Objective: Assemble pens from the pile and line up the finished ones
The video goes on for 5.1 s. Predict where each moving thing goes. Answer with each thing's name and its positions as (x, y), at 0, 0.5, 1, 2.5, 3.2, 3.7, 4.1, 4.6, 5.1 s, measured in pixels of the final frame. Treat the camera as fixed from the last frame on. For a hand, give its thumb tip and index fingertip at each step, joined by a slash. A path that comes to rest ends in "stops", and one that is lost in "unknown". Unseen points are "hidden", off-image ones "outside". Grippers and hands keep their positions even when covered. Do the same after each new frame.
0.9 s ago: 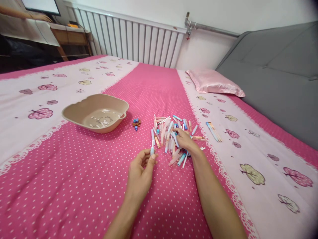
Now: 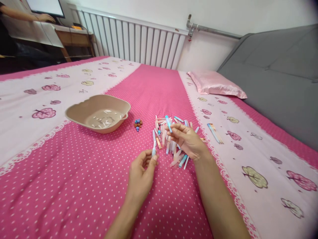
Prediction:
pale blue pen body: (154, 151) (157, 154) (156, 156) (157, 158) (156, 156) (157, 158) (155, 156) (157, 160) (159, 162)
blue pen barrel: (169, 124) (164, 133) (160, 139) stops
left hand: (159, 155)/(159, 153) (162, 158)/(161, 155) (162, 157)/(162, 153) (161, 158)/(161, 157) (160, 157)/(162, 154) (161, 158)/(162, 154) (159, 156)/(163, 153) (162, 157)/(164, 156) (163, 158)/(167, 155)
right hand: (172, 129)/(172, 128) (160, 142)/(158, 134) (158, 149)/(154, 142) (155, 154)/(157, 144) (157, 149)/(151, 137) (153, 154)/(153, 140) (158, 149)/(150, 138) (155, 154)/(154, 143) (155, 152)/(149, 142)

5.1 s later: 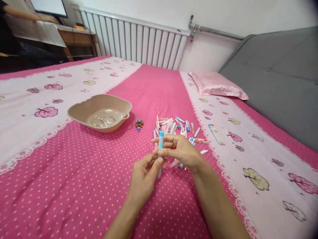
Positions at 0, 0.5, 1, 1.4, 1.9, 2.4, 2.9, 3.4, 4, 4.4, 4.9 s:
pale blue pen body: (160, 162) (161, 165) (157, 168) (156, 166) (158, 164) (157, 164) (153, 164) (142, 155) (217, 136) (233, 141) (225, 136)
blue pen barrel: (161, 141) (158, 144) (156, 147) (156, 144) (160, 149) (160, 149) (150, 141) (129, 134) (214, 123) (233, 131) (222, 128)
left hand: (165, 158)/(168, 155) (167, 161)/(164, 163) (168, 166)/(155, 167) (164, 160)/(154, 165) (166, 161)/(159, 165) (167, 161)/(160, 167) (160, 155)/(155, 159) (144, 145)/(140, 147) (155, 157)/(143, 146) stops
right hand: (156, 152)/(151, 142) (155, 159)/(150, 146) (153, 162)/(147, 149) (151, 159)/(147, 145) (158, 137)/(155, 137) (160, 136)/(157, 141) (155, 141)/(150, 138) (138, 167)/(146, 162) (214, 140)/(211, 141) (236, 144)/(236, 147) (228, 139)/(228, 143)

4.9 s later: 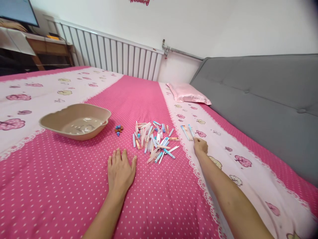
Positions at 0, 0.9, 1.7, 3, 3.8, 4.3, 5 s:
right hand: (195, 137)/(196, 140) (195, 139)/(196, 139) (188, 139)/(189, 134) (189, 139)/(191, 135) (187, 139)/(190, 136) (189, 140)/(190, 141) (189, 139)/(189, 142)

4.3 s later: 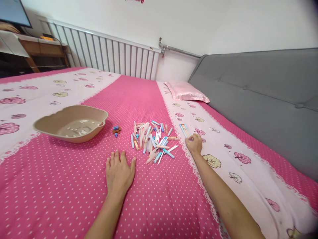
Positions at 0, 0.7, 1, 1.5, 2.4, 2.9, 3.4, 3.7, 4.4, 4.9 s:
lavender pen body: hidden hidden hidden hidden (151, 139) (153, 139) (138, 148) (128, 156) (101, 157) (114, 153)
left hand: (133, 158)/(123, 152) (133, 159)/(123, 151) (133, 159)/(123, 151) (132, 160)/(123, 153) (133, 161)/(125, 154) (137, 163)/(129, 156) (134, 159)/(129, 146) (130, 159)/(130, 146) (109, 154)/(111, 150) (117, 153)/(121, 153)
right hand: (188, 139)/(189, 140) (188, 138)/(188, 140) (187, 138)/(188, 140) (188, 138)/(193, 136) (150, 140)/(147, 135) (155, 139)/(152, 133) (136, 141)/(134, 137) (126, 148)/(124, 146) (127, 151)/(126, 149) (161, 138)/(161, 136)

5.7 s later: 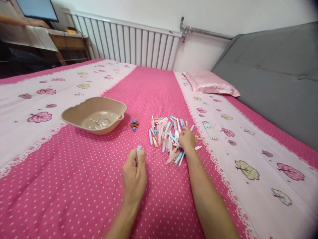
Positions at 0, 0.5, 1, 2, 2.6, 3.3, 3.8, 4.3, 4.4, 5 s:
lavender pen body: (138, 153) (142, 157) (144, 159) (144, 159) (143, 159) (140, 162) (139, 164) (150, 155) (151, 153) (147, 152)
white pen refill: (179, 127) (184, 116) (160, 128) (157, 133) (155, 138) (155, 142) (154, 142) (155, 141) (155, 140) (147, 144)
left hand: (143, 151)/(144, 161) (148, 152)/(141, 168) (152, 154)/(145, 169) (152, 155)/(150, 165) (149, 154)/(150, 163) (146, 154)/(146, 167) (145, 155)/(143, 171) (150, 158)/(157, 157) (151, 158)/(157, 155) (150, 155)/(156, 157)
right hand: (183, 132)/(183, 128) (177, 124)/(177, 122) (152, 142)/(153, 138) (149, 148)/(149, 147) (150, 150)/(149, 153) (149, 152)/(144, 157) (152, 144)/(148, 141) (157, 139)/(152, 128) (156, 141)/(151, 131) (149, 149)/(142, 137)

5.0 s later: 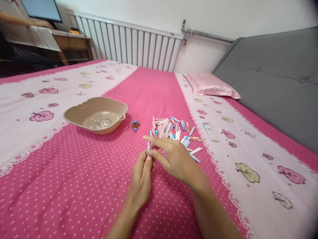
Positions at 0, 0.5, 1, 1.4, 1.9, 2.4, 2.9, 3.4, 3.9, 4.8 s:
lavender pen body: (149, 153) (149, 152) (149, 151) (148, 151) (148, 151) (148, 151) (148, 151) (148, 151) (147, 151) (140, 149)
white pen refill: (149, 145) (149, 143) (149, 142) (148, 143) (148, 142) (148, 143) (148, 142) (148, 142) (147, 142) (140, 140)
left hand: (152, 156)/(157, 157) (152, 156)/(154, 150) (152, 156)/(152, 150) (152, 155)/(152, 150) (152, 155)/(152, 150) (152, 156)/(152, 150) (153, 155)/(152, 150) (152, 155)/(152, 151) (151, 155)/(152, 151) (143, 153)/(145, 148)
right hand: (151, 150)/(144, 137) (171, 133)/(168, 124) (179, 142)/(178, 137) (175, 142)/(173, 141) (175, 143)/(172, 139) (172, 143)/(170, 140) (166, 144)/(165, 138) (179, 133)/(183, 129) (177, 130)/(180, 126) (171, 123)/(173, 123)

